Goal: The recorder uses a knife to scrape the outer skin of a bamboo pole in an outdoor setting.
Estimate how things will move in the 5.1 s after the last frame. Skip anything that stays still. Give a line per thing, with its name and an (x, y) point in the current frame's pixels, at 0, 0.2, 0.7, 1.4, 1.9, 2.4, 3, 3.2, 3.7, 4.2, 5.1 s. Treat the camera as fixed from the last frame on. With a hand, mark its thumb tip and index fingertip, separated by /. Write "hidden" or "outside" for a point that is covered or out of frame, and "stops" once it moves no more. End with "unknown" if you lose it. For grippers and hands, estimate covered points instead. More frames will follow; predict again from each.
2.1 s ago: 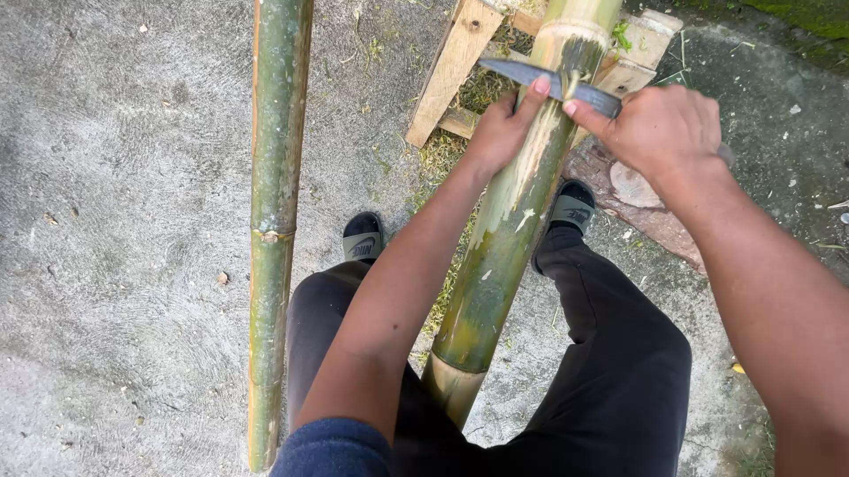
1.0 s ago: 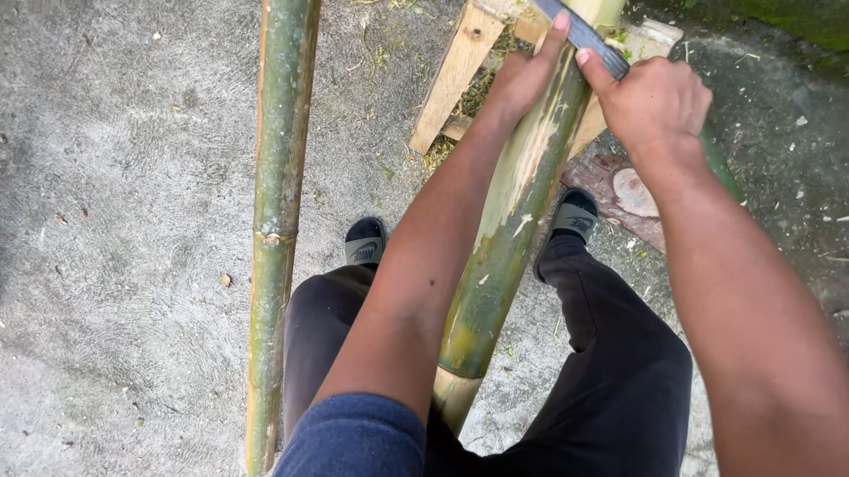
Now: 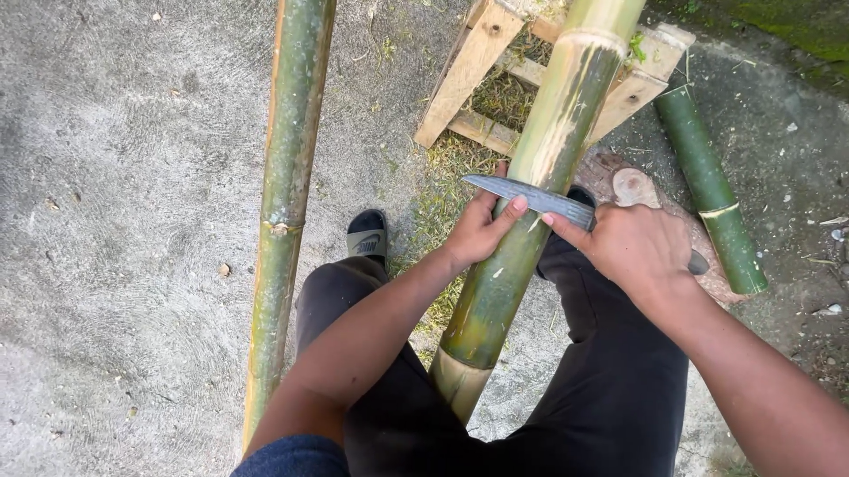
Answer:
steel knife: (554, 204) (558, 202) (561, 190) (570, 155) (589, 100) (604, 64) (555, 200) (555, 200) (573, 172) (582, 132) (551, 176)
thick partly scraped bamboo pole: (528, 215) (529, 218) (532, 217) (531, 219) (528, 211) (531, 208) (541, 177) (544, 171) (552, 178) (552, 180) (542, 191)
left hand: (523, 203)/(503, 166) (525, 199)/(507, 165) (531, 186)/(521, 186) (537, 152)/(531, 147) (558, 93)/(548, 119) (576, 57)/(565, 100) (528, 194)/(505, 177) (527, 196)/(523, 185) (544, 168)/(536, 179) (553, 128)/(544, 150) (521, 173)/(526, 176)
right hand: (547, 225)/(608, 238) (549, 223)/(607, 237) (554, 209)/(613, 228) (559, 177)/(618, 201) (583, 126)/(639, 149) (593, 93)/(648, 127) (548, 220)/(604, 238) (546, 220)/(606, 243) (560, 190)/(619, 206) (571, 151)/(629, 194) (540, 195)/(602, 213)

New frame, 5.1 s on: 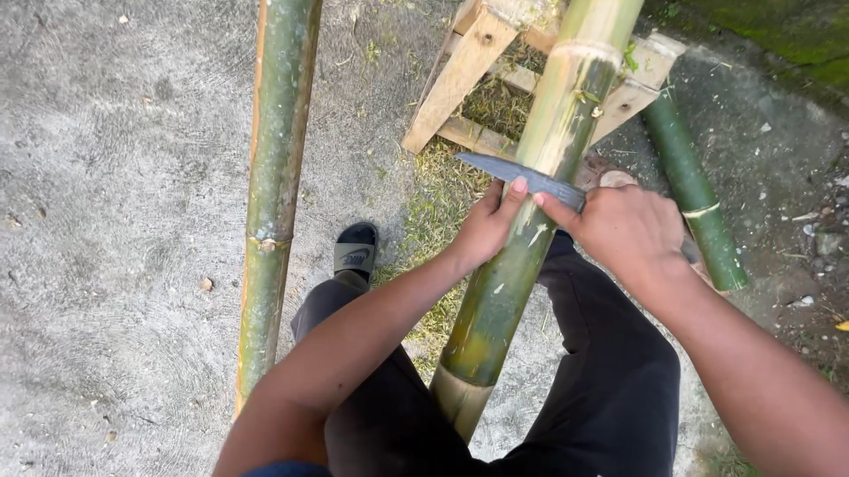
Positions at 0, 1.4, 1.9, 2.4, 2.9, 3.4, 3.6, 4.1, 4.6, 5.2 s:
steel knife: (547, 186) (588, 76) (585, 85) (587, 103) (589, 74) (604, 44) (572, 90) (543, 205) (543, 198) (572, 118)
thick partly scraped bamboo pole: (536, 199) (530, 207) (531, 202) (539, 196) (538, 198) (533, 198) (530, 206) (530, 179) (531, 175) (523, 204)
left hand: (516, 182)/(518, 183) (556, 71)/(553, 124) (556, 77)/(532, 110) (558, 99)/(531, 117) (566, 74)/(551, 123) (576, 42)/(555, 99) (565, 91)/(550, 115) (522, 211)/(509, 191) (523, 199)/(505, 187) (550, 111)/(518, 134)
right hand: (537, 205)/(598, 221) (575, 94)/(639, 121) (578, 111)/(642, 148) (576, 124)/(639, 160) (579, 96)/(633, 136) (588, 61)/(638, 103) (573, 114)/(599, 157) (537, 225)/(591, 243) (541, 219)/(592, 234) (565, 144)/(617, 179)

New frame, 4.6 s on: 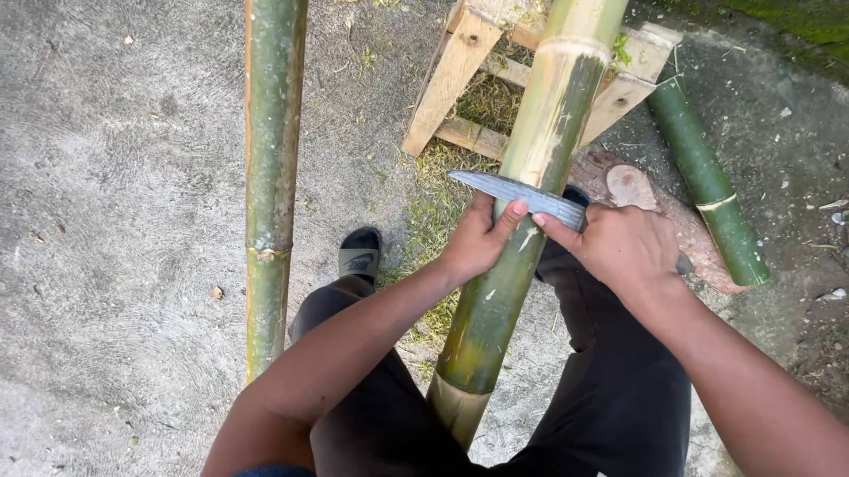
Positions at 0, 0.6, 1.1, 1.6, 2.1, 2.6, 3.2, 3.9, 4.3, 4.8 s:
steel knife: (544, 203) (572, 118) (563, 131) (553, 190) (563, 157) (571, 136) (585, 78) (647, 162) (580, 185) (556, 197)
thick partly scraped bamboo pole: (531, 179) (525, 208) (526, 218) (525, 224) (527, 223) (526, 223) (517, 224) (551, 164) (559, 86) (556, 111)
left hand: (522, 204)/(505, 191) (548, 112)/(519, 134) (546, 130)/(524, 119) (531, 190)/(511, 178) (542, 154)/(519, 156) (550, 130)/(526, 152) (565, 68)/(527, 100) (577, 222)/(510, 167) (548, 219)/(491, 175) (541, 229)/(504, 181)
right hand: (541, 225)/(596, 240) (565, 146)/(622, 180) (556, 154)/(611, 186) (548, 214)/(604, 228) (557, 180)/(608, 201) (568, 161)/(620, 195) (572, 99)/(613, 136) (620, 146)/(622, 170) (574, 218)/(609, 238) (546, 228)/(582, 245)

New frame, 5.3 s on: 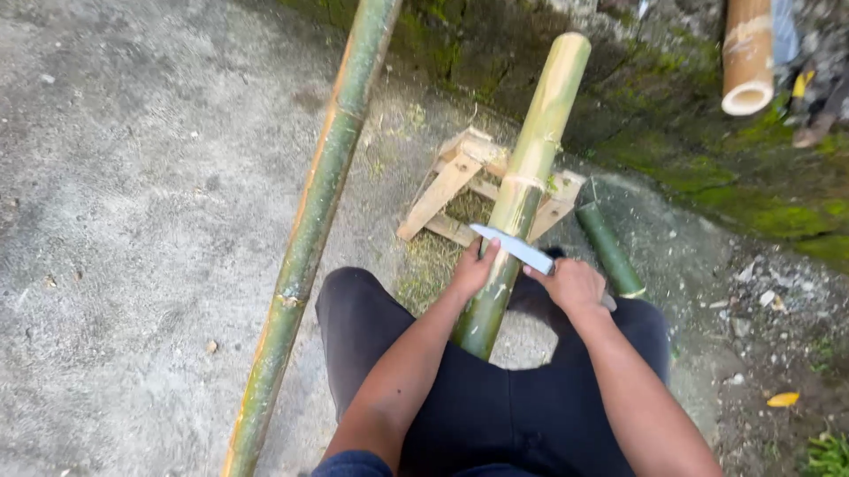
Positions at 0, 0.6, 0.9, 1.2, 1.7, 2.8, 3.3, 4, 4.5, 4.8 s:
steel knife: (528, 254) (529, 238) (527, 234) (525, 232) (529, 213) (524, 237) (532, 205) (531, 199) (539, 184) (518, 247)
left hand: (498, 241)/(477, 235) (507, 235)/(489, 228) (510, 232)/(492, 229) (510, 228)/(489, 225) (513, 212)/(481, 215) (507, 229)/(488, 229) (513, 203)/(490, 211) (520, 190)/(490, 201) (532, 171)/(506, 188) (503, 242)/(485, 238)
right hand: (525, 268)/(547, 262) (520, 246)/(559, 264) (518, 244)/(557, 261) (518, 239)/(556, 259) (523, 221)/(562, 244) (517, 242)/(555, 263) (522, 217)/(561, 240) (525, 206)/(551, 236) (531, 194)/(554, 225) (512, 254)/(545, 279)

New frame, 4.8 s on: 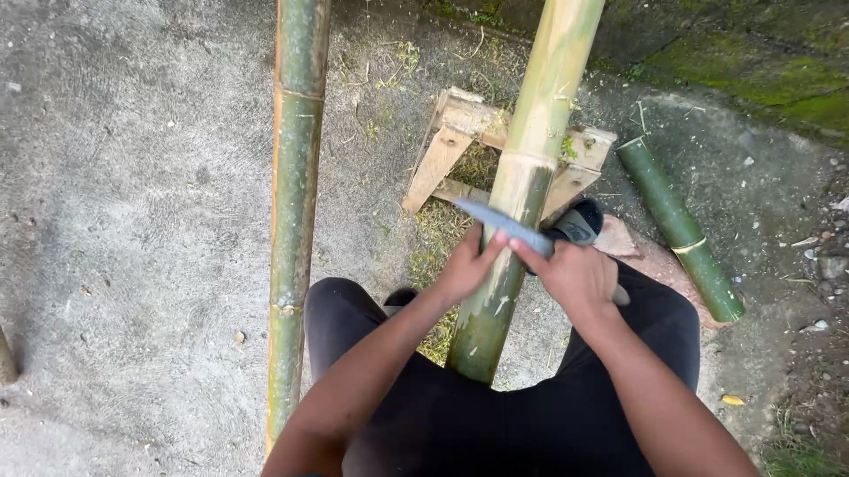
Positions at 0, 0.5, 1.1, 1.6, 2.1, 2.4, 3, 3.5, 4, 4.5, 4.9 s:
steel knife: (524, 235) (532, 204) (527, 205) (530, 192) (527, 285) (526, 290) (524, 284) (519, 295) (518, 303) (520, 288) (519, 292)
thick partly scraped bamboo pole: (520, 188) (520, 179) (521, 178) (521, 169) (522, 203) (524, 200) (524, 204) (524, 202) (528, 199) (524, 204) (529, 196)
left hand: (503, 233)/(487, 219) (503, 197)/(494, 201) (506, 206)/(497, 206) (505, 188)/(487, 189) (511, 293)/(475, 257) (511, 300)/(477, 260) (515, 289)/(486, 246) (509, 301)/(479, 252) (504, 303)/(476, 257) (502, 289)/(487, 259) (502, 293)/(484, 257)
right hand: (515, 247)/(559, 268) (522, 218)/(572, 241) (518, 223)/(569, 241) (517, 210)/(569, 229) (520, 302)/(563, 311) (518, 307)/(560, 315) (517, 299)/(563, 309) (513, 311)/(557, 318) (510, 318)/(554, 329) (511, 306)/(553, 317) (509, 307)/(552, 317)

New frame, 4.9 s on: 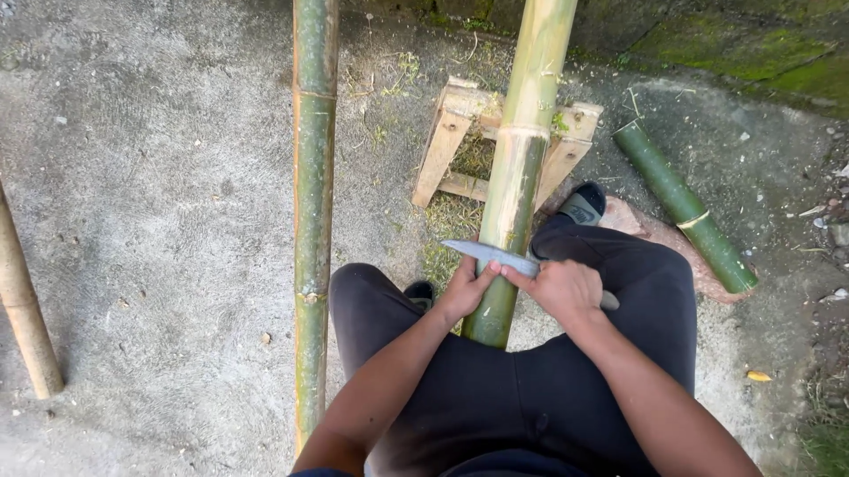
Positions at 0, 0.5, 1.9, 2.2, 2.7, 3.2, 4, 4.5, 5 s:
steel knife: (512, 261) (513, 261) (511, 264) (513, 255) (511, 223) (512, 245) (517, 196) (523, 152) (522, 135)
thick partly scraped bamboo pole: (516, 175) (515, 173) (511, 178) (508, 181) (508, 179) (510, 177) (509, 177) (506, 196) (506, 198)
left hand: (498, 266)/(481, 237) (499, 262)/(487, 244) (500, 267)/(473, 238) (499, 257)/(476, 232) (495, 225)/(485, 213) (499, 247)/(480, 225) (501, 195)/(485, 195) (509, 148)/(493, 175) (515, 128)/(509, 170)
right hand: (503, 274)/(547, 284) (506, 274)/(546, 283) (506, 275)/(546, 287) (506, 267)/(544, 277) (503, 235)/(546, 251) (506, 255)/(544, 267) (509, 206)/(547, 224) (515, 164)/(554, 187) (516, 150)/(536, 185)

